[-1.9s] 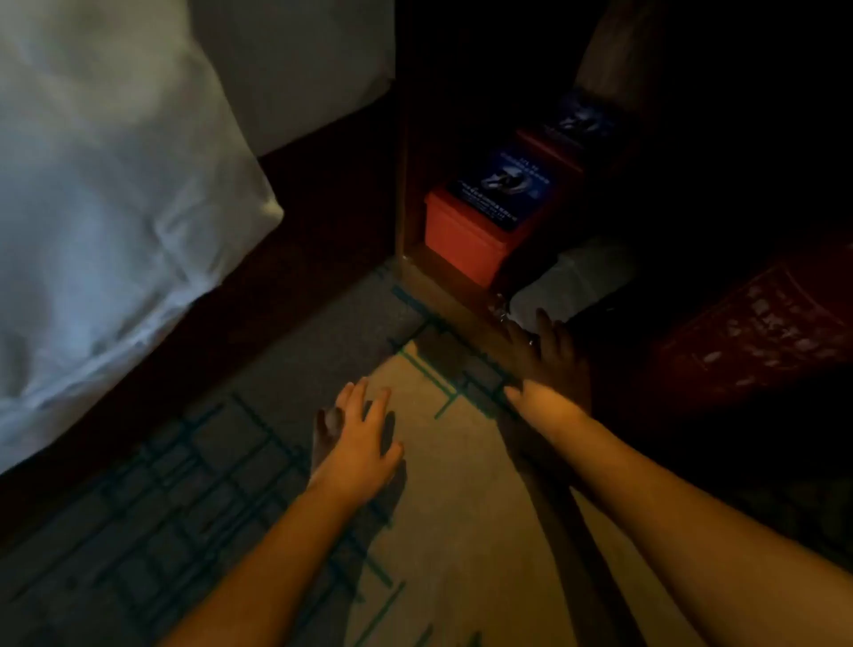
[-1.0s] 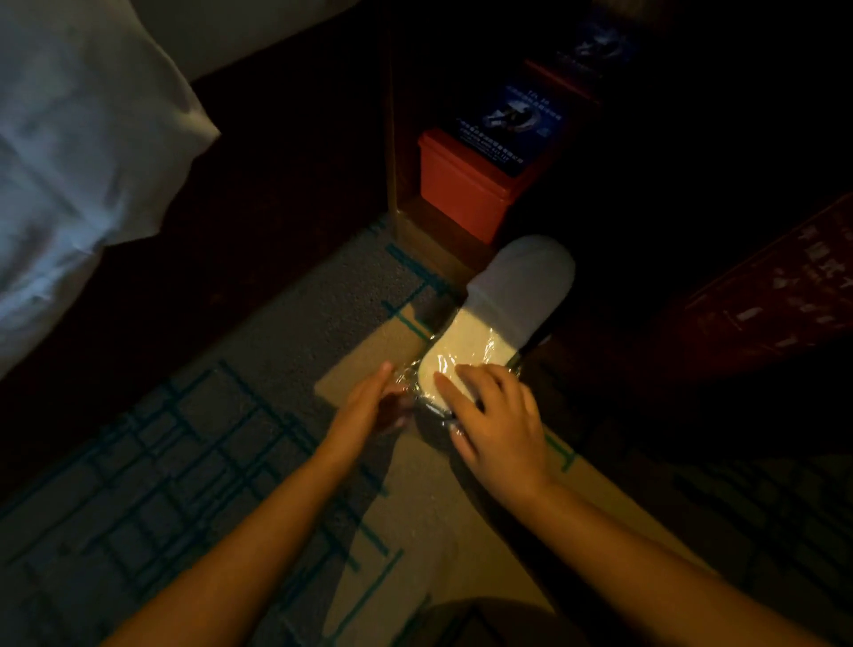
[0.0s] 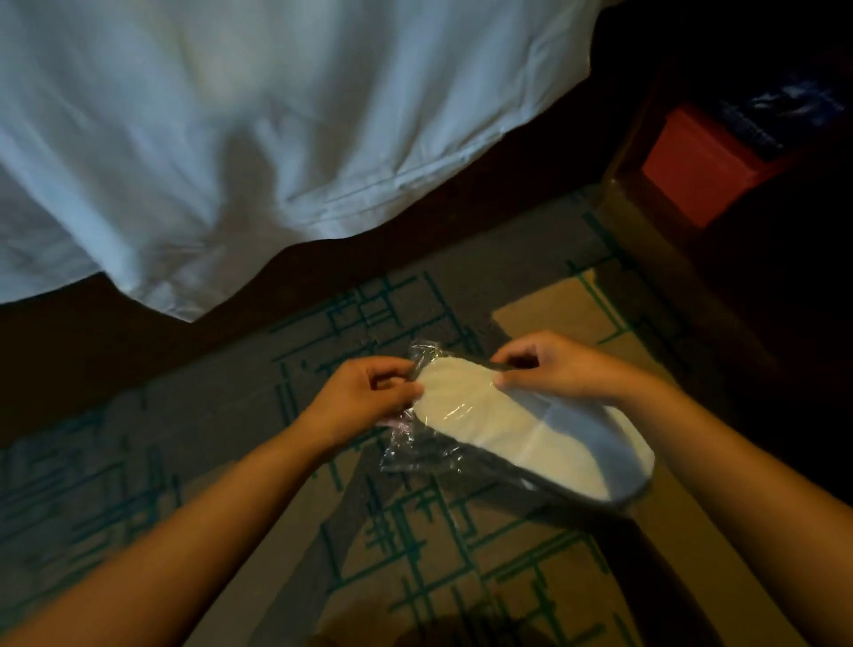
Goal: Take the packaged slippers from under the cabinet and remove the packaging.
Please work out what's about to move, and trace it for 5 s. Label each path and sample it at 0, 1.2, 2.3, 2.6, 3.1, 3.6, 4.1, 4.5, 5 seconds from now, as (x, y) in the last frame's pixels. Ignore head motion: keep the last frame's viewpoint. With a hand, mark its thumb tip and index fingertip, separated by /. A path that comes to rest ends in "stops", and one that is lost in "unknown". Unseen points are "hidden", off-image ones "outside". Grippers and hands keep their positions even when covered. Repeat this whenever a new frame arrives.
white slipper with grey trim: (536, 430) (539, 485) (495, 500) (510, 503) (508, 499) (523, 495) (511, 490) (518, 507) (538, 498)
clear plastic slipper bag: (520, 432) (517, 485) (490, 495) (495, 503) (496, 497) (501, 491) (497, 487) (493, 500) (507, 492)
left hand: (420, 387)/(427, 374) (447, 338)/(458, 340) (440, 355)/(442, 362) (402, 322)/(408, 335) (410, 346)/(414, 357) (402, 353)/(408, 367) (396, 343)/(412, 363) (390, 364)/(384, 385) (408, 354)/(420, 351)
right hand: (491, 381)/(479, 379) (459, 397)/(444, 374) (468, 387)/(468, 366) (472, 378)/(464, 360) (478, 382)/(471, 359) (504, 390)/(492, 365) (495, 384)/(483, 359) (493, 396)/(482, 370) (503, 415)/(487, 392)

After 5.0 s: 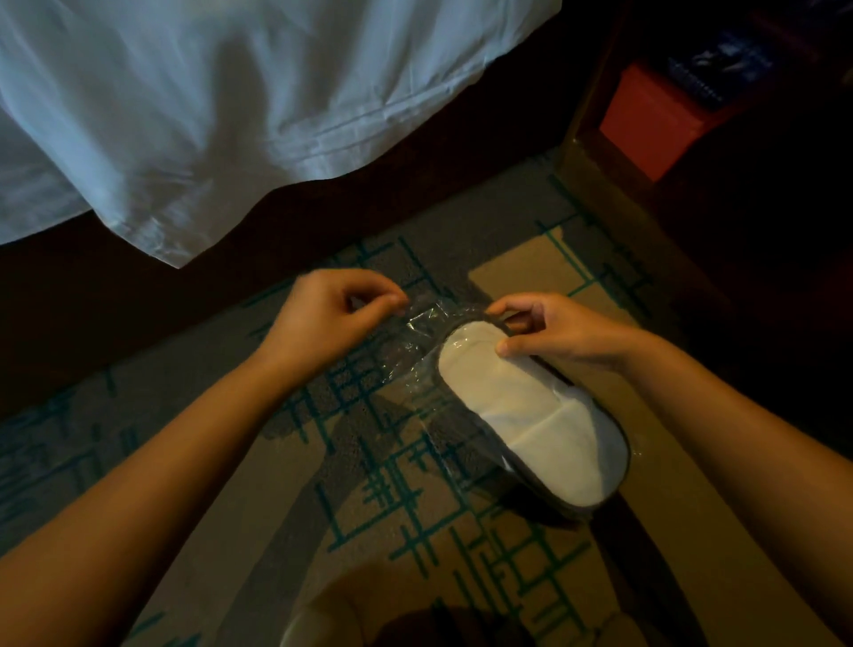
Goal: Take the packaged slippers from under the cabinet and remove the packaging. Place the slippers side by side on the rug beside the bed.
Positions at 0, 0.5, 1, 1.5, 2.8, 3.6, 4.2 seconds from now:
white slipper with grey trim: (533, 415) (491, 338) (434, 339) (403, 355) (405, 368) (438, 404) (446, 419)
white slipper with grey trim: hidden hidden hidden hidden (394, 373) (348, 325) (386, 383)
clear plastic slipper bag: (507, 408) (483, 347) (458, 344) (516, 330) (624, 399) stops
left hand: (401, 295)/(412, 292) (393, 330)/(402, 326) (331, 362)/(340, 357) (317, 373)/(324, 372) (354, 342)/(385, 359) (325, 335)/(319, 308) (392, 409)/(365, 346)
right hand: (493, 351)/(476, 330) (488, 305)/(483, 263) (556, 325)/(550, 311) (490, 363)/(485, 307) (425, 335)/(433, 306) (468, 386)/(477, 365) (491, 384)/(504, 402)

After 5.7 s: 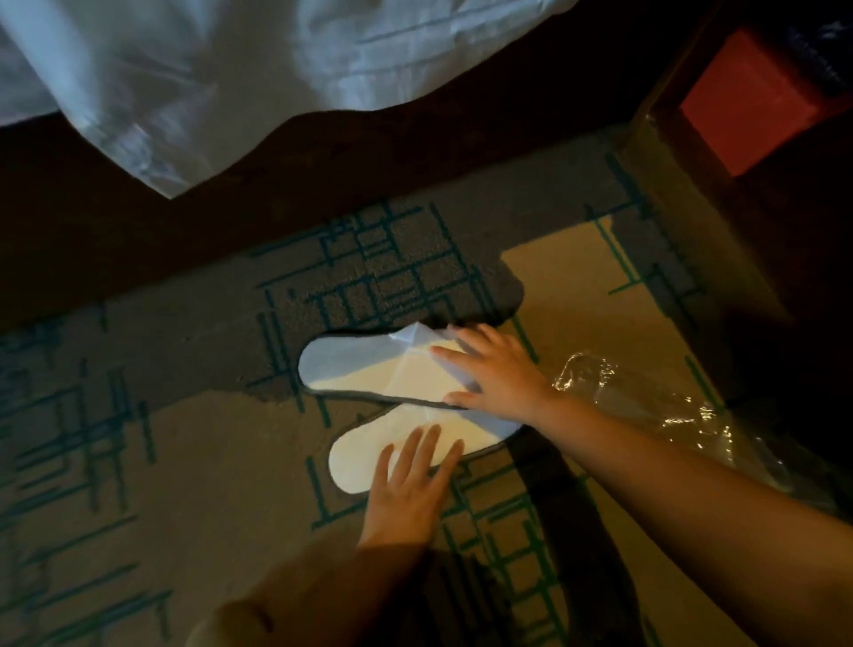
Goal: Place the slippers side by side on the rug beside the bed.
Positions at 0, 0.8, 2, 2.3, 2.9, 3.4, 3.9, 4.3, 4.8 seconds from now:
white slipper with grey trim: (416, 444) (429, 392) (470, 376) (470, 370) (421, 313) (409, 302) (408, 301) (403, 290) (399, 284)
white slipper with grey trim: (397, 365) (502, 352) (519, 325) (518, 329) (496, 285) (481, 272) (482, 269) (480, 259) (487, 260)
left hand: (436, 521)/(458, 457) (480, 442)/(427, 376) (472, 394)/(456, 355) (506, 503)/(524, 411) (476, 395)/(474, 338) (490, 407)/(490, 344) (460, 378)/(451, 326) (452, 362)/(445, 310) (446, 359)/(442, 306)
right hand: (444, 394)/(433, 340) (490, 400)/(492, 329) (520, 355)/(511, 338) (523, 426)/(505, 358) (507, 375)/(499, 312) (535, 373)/(550, 316) (488, 352)/(475, 304) (488, 339)/(475, 293) (490, 349)/(481, 304)

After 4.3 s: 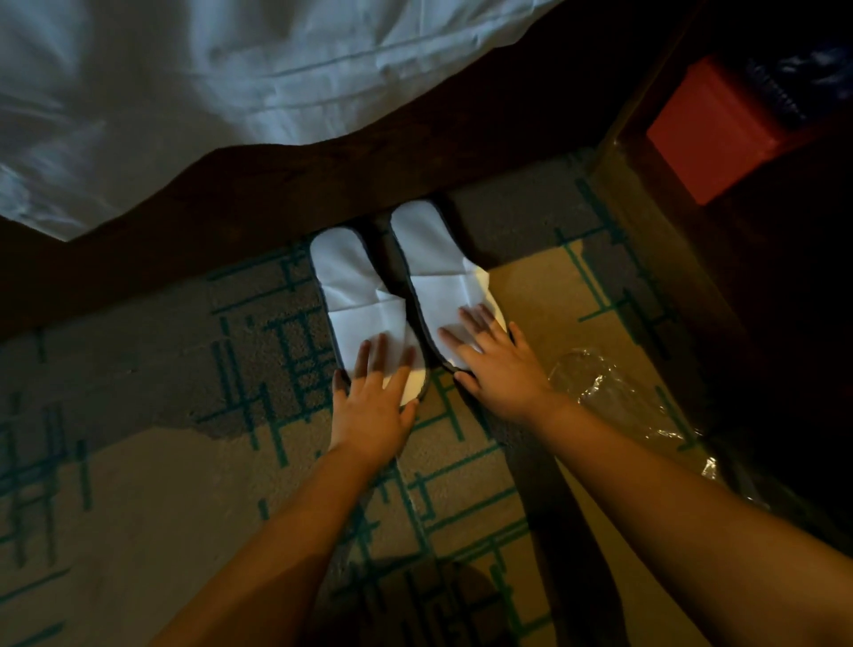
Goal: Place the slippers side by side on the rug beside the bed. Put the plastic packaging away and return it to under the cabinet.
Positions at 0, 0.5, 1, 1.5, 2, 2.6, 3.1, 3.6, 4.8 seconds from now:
clear plastic slipper bag: (648, 422) (648, 422) (648, 422) (648, 422) (648, 422) (694, 458) (670, 436) (733, 329) (782, 253)
left hand: (417, 395)/(409, 339) (411, 391)/(406, 335) (414, 407)/(413, 353) (416, 410)/(415, 355) (504, 448)/(504, 379) (578, 433)/(541, 375) (579, 386)/(600, 382) (683, 375)/(669, 278) (685, 359)/(691, 313)
right hand: (455, 369)/(441, 321) (458, 379)/(448, 331) (465, 393)/(454, 344) (462, 382)/(451, 334) (534, 445)/(530, 373) (601, 451)/(612, 400) (641, 402)/(677, 338) (772, 328)/(801, 321) (750, 274)/(767, 242)

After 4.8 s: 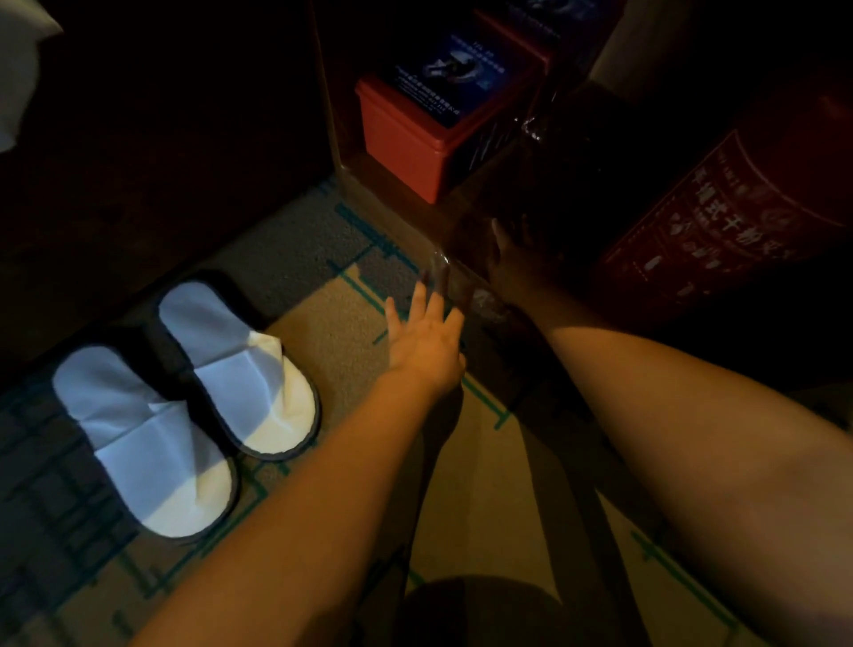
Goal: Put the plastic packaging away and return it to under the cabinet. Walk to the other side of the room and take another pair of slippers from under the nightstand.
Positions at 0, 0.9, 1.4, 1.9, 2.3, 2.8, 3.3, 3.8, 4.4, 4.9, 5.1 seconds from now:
clear plastic slipper bag: (501, 227) (462, 221) (462, 221) hidden hidden hidden hidden hidden hidden hidden hidden
left hand: (459, 350)/(454, 304) (165, 563)/(179, 528) unknown
right hand: (491, 251)/(498, 217) (320, 527)/(357, 475) unknown

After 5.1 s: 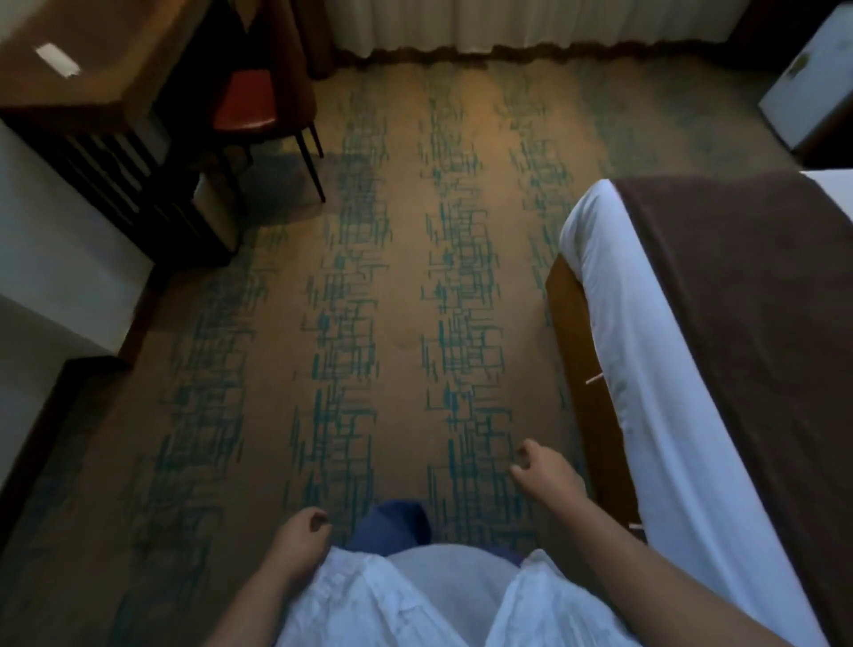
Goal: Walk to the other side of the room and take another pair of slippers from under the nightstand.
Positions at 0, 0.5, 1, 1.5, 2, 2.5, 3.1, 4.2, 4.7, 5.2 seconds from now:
left hand: (326, 531)/(330, 524) (419, 205)/(417, 206) (448, 146)/(444, 154) (555, 16)/(555, 23) (623, 15)/(620, 23) outside outside outside (846, 215)/outside outside
right hand: (508, 461)/(516, 449) (545, 268)/(551, 276) (569, 103)/(575, 110) (597, 96)/(599, 107) (729, 19)/(730, 32) (781, 35)/(781, 50) outside outside outside outside

